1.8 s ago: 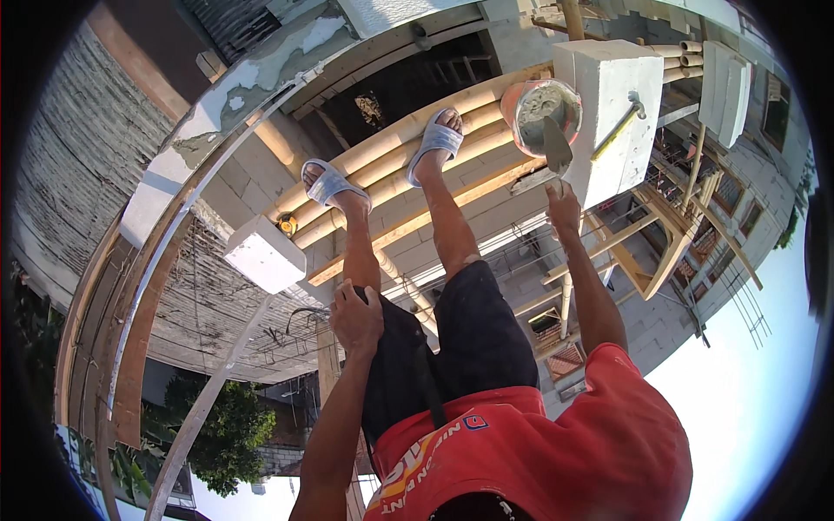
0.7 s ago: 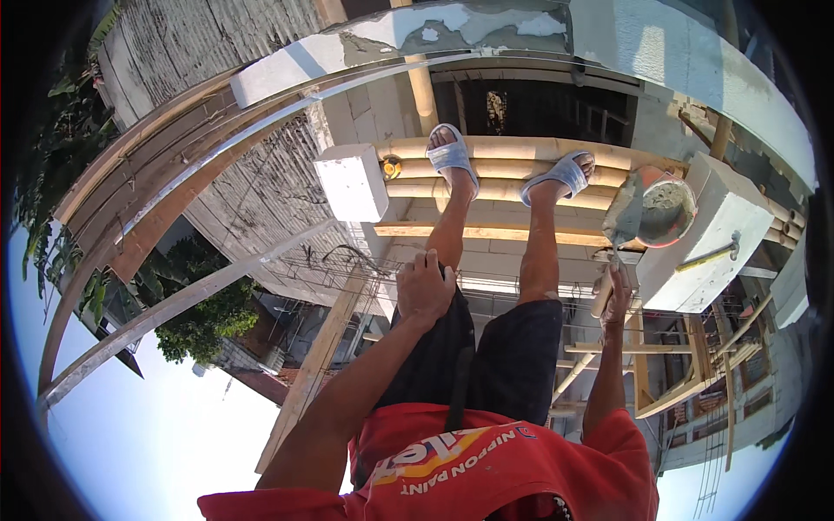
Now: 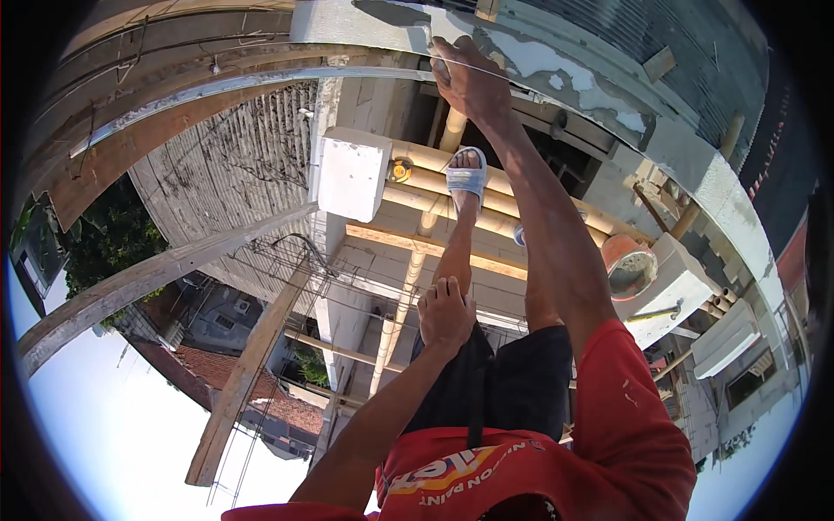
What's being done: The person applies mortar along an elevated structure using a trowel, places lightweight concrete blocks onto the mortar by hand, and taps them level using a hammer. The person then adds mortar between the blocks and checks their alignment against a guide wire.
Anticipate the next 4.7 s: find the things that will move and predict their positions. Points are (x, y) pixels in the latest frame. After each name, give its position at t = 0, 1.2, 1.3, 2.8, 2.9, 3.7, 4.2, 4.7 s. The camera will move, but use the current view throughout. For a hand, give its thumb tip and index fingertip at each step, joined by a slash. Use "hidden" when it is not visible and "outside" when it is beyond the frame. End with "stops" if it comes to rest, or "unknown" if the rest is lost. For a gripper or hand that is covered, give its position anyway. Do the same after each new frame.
steel trowel with wooden handle: (420, 26) (420, 33) (420, 33) (614, 291) (618, 287) (607, 286) (501, 63) (470, 42)
right hand: (435, 65)/(439, 43) (439, 82)/(441, 54) (440, 82)/(442, 54) (600, 301)/(601, 306) (606, 293)/(605, 299) (602, 315)/(594, 306) (510, 113)/(515, 83) (478, 95)/(474, 69)

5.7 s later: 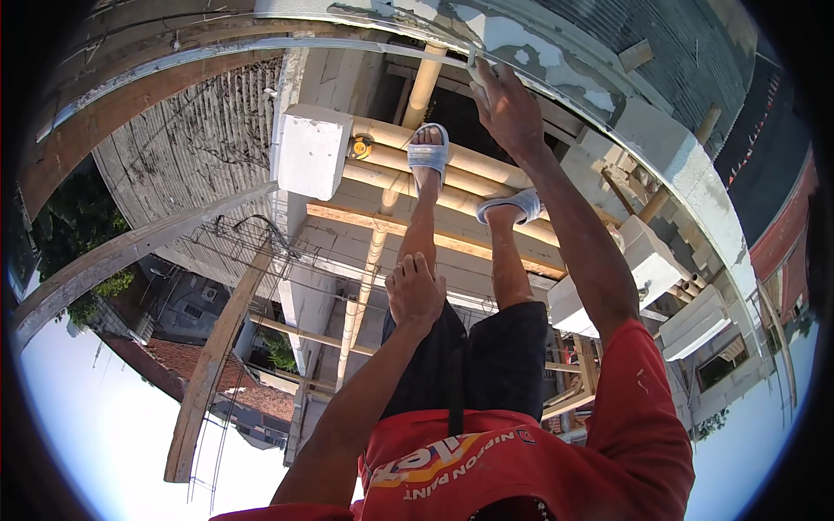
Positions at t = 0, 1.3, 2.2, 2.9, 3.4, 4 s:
steel trowel with wooden handle: (463, 36) (476, 87) (583, 277) (575, 255) (566, 287) (578, 311)
left hand: (435, 275)/(417, 257) (439, 273)/(419, 254) (424, 259)/(405, 238) (439, 251)/(419, 224) (436, 245)/(417, 217) (426, 245)/(408, 219)
right hand: (476, 88)/(478, 62) (493, 133)/(505, 110) (564, 299)/(575, 298) (560, 260)/(556, 262) (557, 269)/(544, 273) (574, 294)/(554, 289)

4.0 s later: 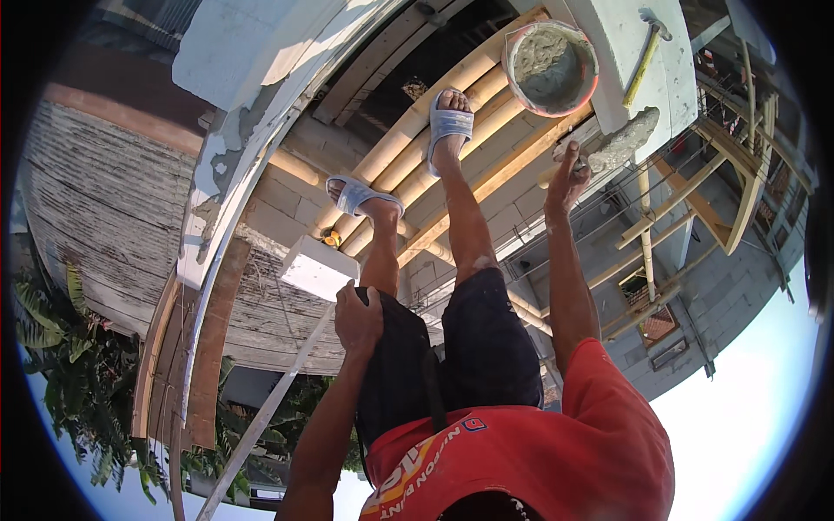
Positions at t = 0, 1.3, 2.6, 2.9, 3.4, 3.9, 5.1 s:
steel trowel with wooden handle: (607, 148) (304, 92) outside (184, 48) (185, 40) (133, 23) (540, 94)
left hand: (369, 289)/(348, 283) (388, 297)/(371, 292) (398, 288)/(381, 284) (395, 288)/(378, 284) (397, 287)/(378, 283) (390, 287)/(372, 283) (379, 269)/(353, 261)
right hand: (574, 144)/(559, 155) (290, 138)/(315, 147) unknown

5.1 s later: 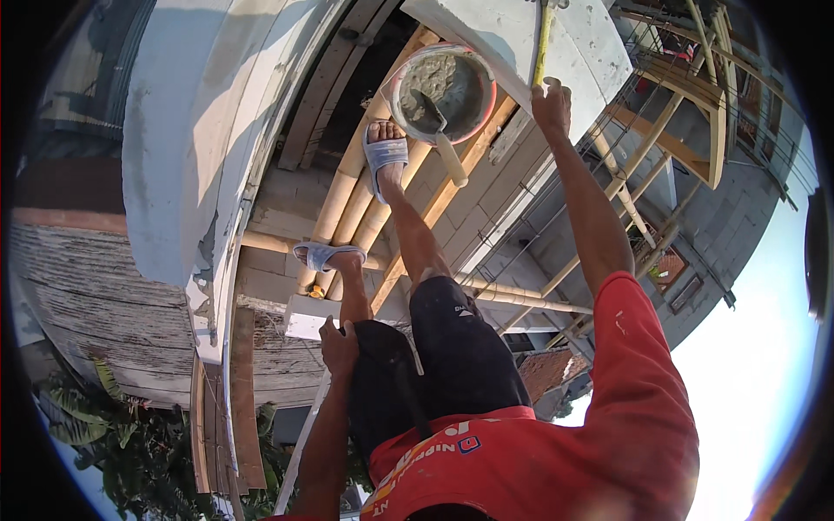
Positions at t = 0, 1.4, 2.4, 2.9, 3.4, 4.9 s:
yellow-handled hammer: (542, 39) outside outside stops
long white lightweight concrete block: (521, 46) (521, 46) (521, 46) (521, 46) (496, 54) (544, 60)
left hand: (347, 322)/(328, 318) (384, 296)/(364, 281) (345, 300)/(330, 285) (380, 41)/(363, 22) outside (503, 42)/(549, 30)
right hand: (533, 86)/(546, 80) outside (369, 109)/(408, 88) (566, 157)/(556, 169) (583, 133)/(570, 132) (560, 115)/(595, 90)

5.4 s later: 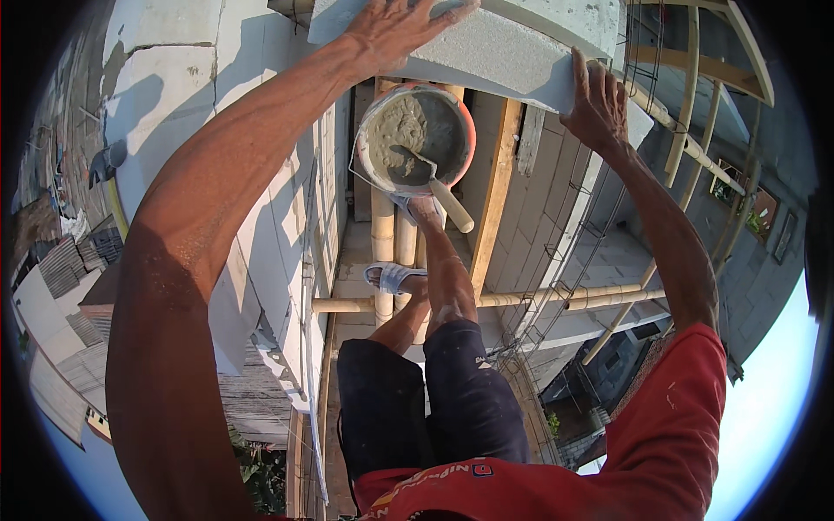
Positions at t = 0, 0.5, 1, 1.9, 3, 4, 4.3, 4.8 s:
long white lightweight concrete block: (489, 55) (436, 280) (308, 451) (318, 489) (313, 490) (269, 439) (273, 429) (278, 405)
left hand: (420, 52)/(471, 19) (418, 289)/(450, 225) (354, 444)/(324, 430) (355, 477)/(322, 474) (333, 488)/(281, 496) (289, 464)/(257, 460) (293, 448)/(263, 443) (300, 416)/(265, 407)
right hand: (571, 113)/(578, 50) (632, 251)/(623, 169) (510, 338)/(455, 297) (407, 469)/(331, 419) (338, 495)/(253, 478) (249, 437)/(221, 445) (261, 417)/(230, 421) (267, 396)/(234, 399)

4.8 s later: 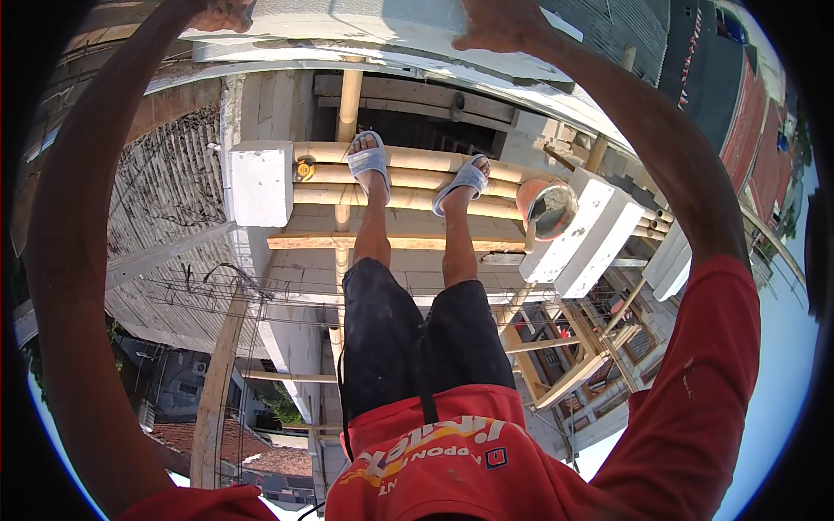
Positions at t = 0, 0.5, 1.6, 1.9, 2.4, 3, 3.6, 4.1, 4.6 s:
yellow-handled hammer: (664, 128) (664, 128) (664, 128) (664, 128) (664, 128) (664, 128) (658, 120) (692, 114) hidden
long white lightweight concrete block: (365, 18) (376, 33) (419, 52) (427, 46) (417, 25) (438, 28) (421, 23) (406, 37) (375, 47)
left hand: (233, 31)/outside (246, 41)/outside (256, 39)/outside (256, 35)/outside (245, 38)/outside (388, 19)/(435, 13) (446, 32)/outside (453, 24)/(462, 0) (441, 29)/outside
right hand: (460, 44)/outside (467, 51)/outside (480, 47)/outside (509, 35)/(510, 21) (476, 36)/(483, 12) (673, 130)/(665, 136) (659, 111)/(656, 112) (663, 51)/(653, 47) (566, 24)/(568, 17)

